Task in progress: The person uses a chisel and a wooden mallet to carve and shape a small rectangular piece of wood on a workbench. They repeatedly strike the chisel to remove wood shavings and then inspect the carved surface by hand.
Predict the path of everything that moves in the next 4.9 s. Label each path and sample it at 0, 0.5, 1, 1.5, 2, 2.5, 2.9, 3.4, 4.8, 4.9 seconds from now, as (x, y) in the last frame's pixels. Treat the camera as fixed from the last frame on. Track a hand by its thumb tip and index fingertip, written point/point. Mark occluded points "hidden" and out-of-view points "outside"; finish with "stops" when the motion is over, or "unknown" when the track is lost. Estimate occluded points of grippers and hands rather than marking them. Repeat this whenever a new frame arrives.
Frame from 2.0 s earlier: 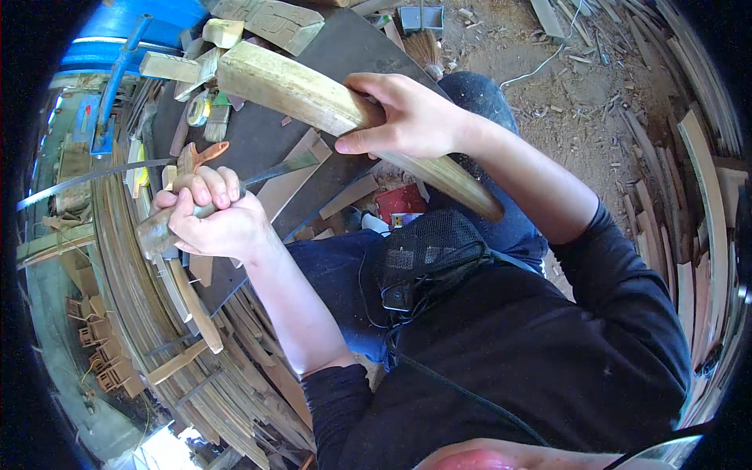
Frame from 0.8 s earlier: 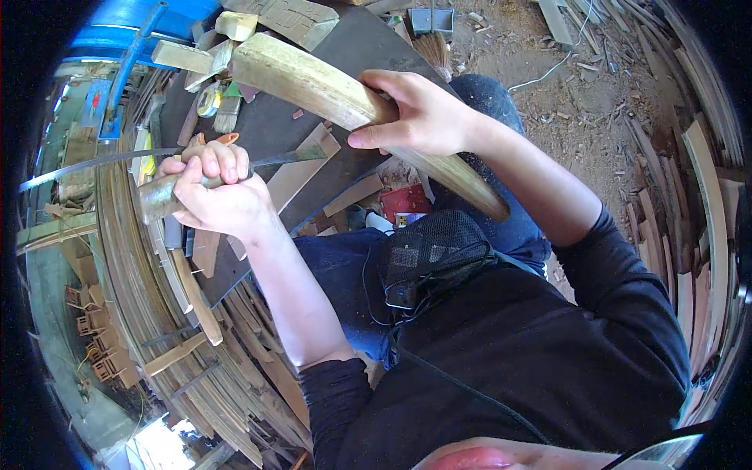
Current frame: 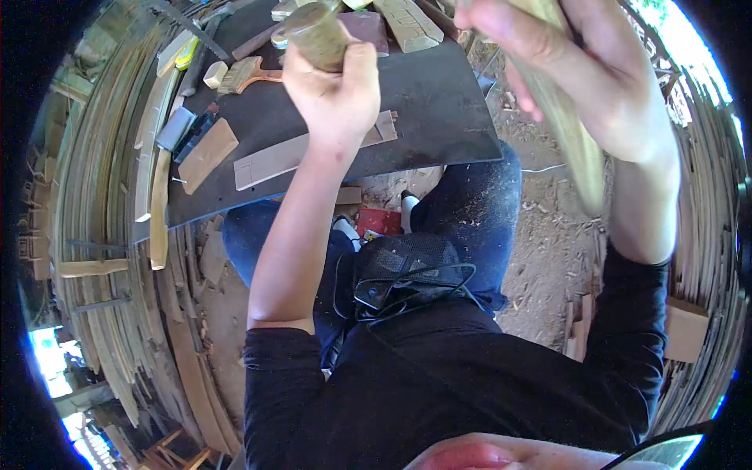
long curved wooden mallet: (545, 65) (703, 84) (643, 86) (611, 99) (499, 74) (514, 71) (511, 76) (508, 81) (536, 99) (544, 101)
chisel with wooden handle: (325, 53) (350, 40) (353, 37) (352, 39) (304, 96) (292, 116) (301, 117) (305, 114) (304, 119) (300, 121)
left hand: (355, 43)/(350, 38) (372, 38)/(367, 40) (374, 38)/(367, 42) (383, 39)/(374, 24) (298, 67)/(287, 71) (260, 91)/(253, 96) (290, 91)/(269, 91) (316, 90)/(290, 85) (284, 95)/(264, 90) (279, 98)/(260, 91)

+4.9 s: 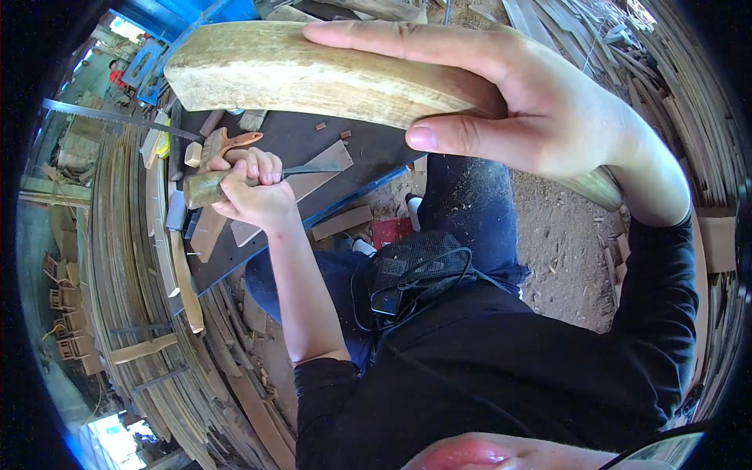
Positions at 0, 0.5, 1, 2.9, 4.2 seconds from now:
long curved wooden mallet: (395, 89) (404, 90) (407, 90) (383, 61) (458, 57)
chisel with wooden handle: (264, 176) (263, 176) (265, 175) (269, 170) (287, 110)
left hand: (240, 165)/(223, 165) (231, 164)/(218, 164) (232, 161)/(221, 162) (246, 150)/(228, 147) (311, 98)/(299, 87)
right hand: (421, 135)/(326, 27) (422, 135)/(324, 14) (429, 141)/(338, 24) (405, 120)/outside (322, 39)/outside

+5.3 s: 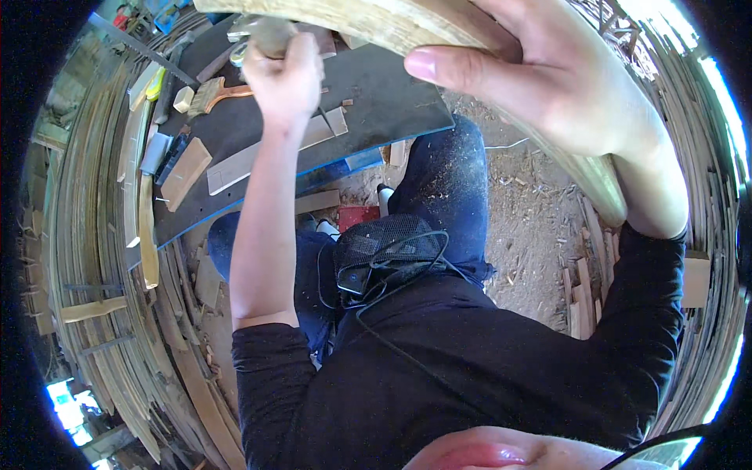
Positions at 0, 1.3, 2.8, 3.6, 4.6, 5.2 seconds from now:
long curved wooden mallet: (456, 31) (447, 68) outside outside outside (410, 82)
chisel with wooden handle: (294, 65) (264, 102) (306, 42) (305, 41) (298, 45) (263, 121)
left hand: (301, 33)/(299, 37) (254, 75)/(240, 73) (327, 33)/(317, 24) (329, 32)/(317, 23) (316, 32)/(314, 30) (218, 110)/(223, 118)
right hand: (428, 65)/outside (471, 99)/outside outside outside (359, 37)/outside (395, 96)/(404, 65)

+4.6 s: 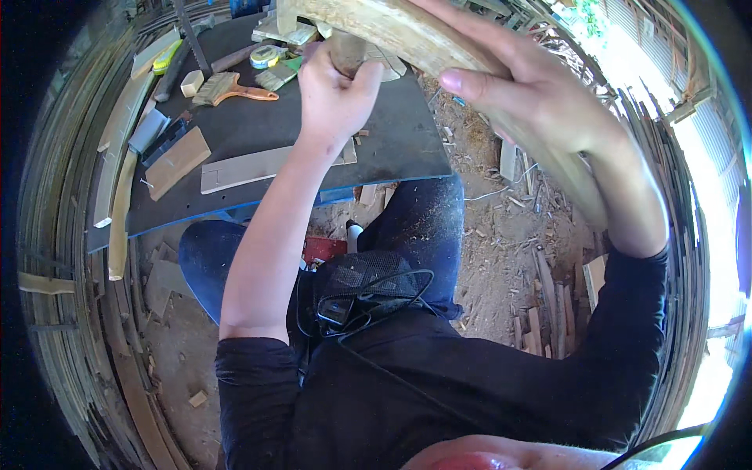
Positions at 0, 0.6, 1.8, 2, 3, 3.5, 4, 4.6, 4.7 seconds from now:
long curved wooden mallet: (461, 56) (415, 127) (395, 114) (400, 114) (406, 117) stops
chisel with wooden handle: (347, 65) (273, 129) (298, 85) (291, 86) (280, 84) (296, 79) stops
flat rectangular wood piece: (277, 164) (277, 164) (243, 148) (234, 150) (292, 116) (310, 108) (310, 110) (302, 114) (301, 115)
left hand: (368, 59)/(365, 56) (233, 104)/(234, 113) (315, 95)/(292, 77) (319, 93)/(299, 76) (315, 98)/(293, 85) (329, 95)/(307, 70) (332, 93)/(306, 78) (330, 94)/(303, 84) (330, 93)/(303, 84)
right hand: (445, 85)/(415, 2) (405, 138)/(417, 111) (317, 66)/(324, 83) (319, 72)/(333, 99) (323, 65)/(334, 103) (329, 65)/(313, 91) (326, 63)/(318, 88) (330, 60)/(327, 99) (330, 59)/(328, 98)

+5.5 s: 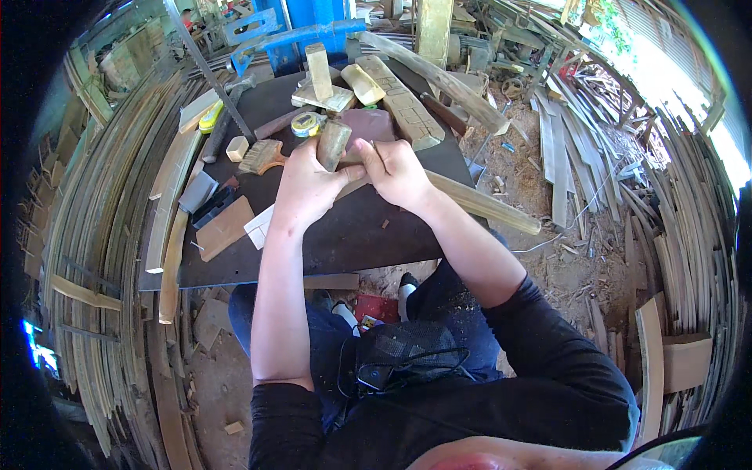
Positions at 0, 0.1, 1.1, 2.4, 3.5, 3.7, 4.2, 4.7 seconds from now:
chisel with wooden handle: (330, 150) (330, 152) (283, 166) (287, 152) (268, 160) (268, 160) (268, 160) hidden
flat rectangular wood piece: (345, 188) (346, 187) (312, 152) (405, 116) (430, 171) (408, 166) (429, 122) (418, 126)
maroon sandpaper sheet: (368, 126) (368, 126) (368, 126) (368, 126) (349, 123) (288, 88) (361, 99) (328, 131)
left hand: (366, 168)/(343, 152) (363, 170)/(342, 151) (287, 116)/(256, 124) (305, 145)/(288, 128) (334, 111)/(336, 94) (281, 90)/(267, 76) (331, 110)/(335, 107) (326, 121)/(314, 120)
right hand: (356, 145)/(353, 157) (355, 147)/(359, 159) (380, 128)/(397, 126) (389, 120)/(411, 99) (430, 193)/(449, 172) (404, 181)/(419, 155) (418, 140)/(440, 118) (408, 144)/(429, 120)

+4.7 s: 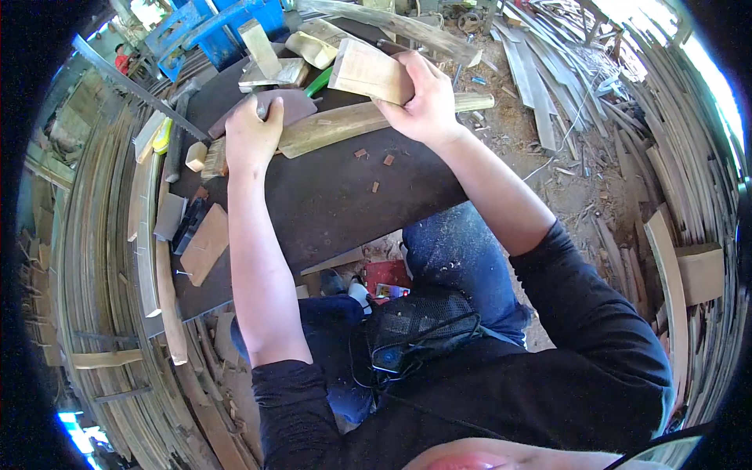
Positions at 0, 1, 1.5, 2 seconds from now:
flat rectangular wood piece: (382, 74) (331, 113) (343, 118) (344, 103)
maroon sandpaper sheet: (284, 107) (307, 153) (299, 145) (262, 112)
left hand: (280, 97)/(267, 102) (295, 143)/(271, 143) (305, 152)/(290, 117) (281, 130)/(261, 88)
right hand: (376, 96)/(392, 64) (333, 137)/(325, 105) (337, 142)/(332, 102) (346, 117)/(333, 88)

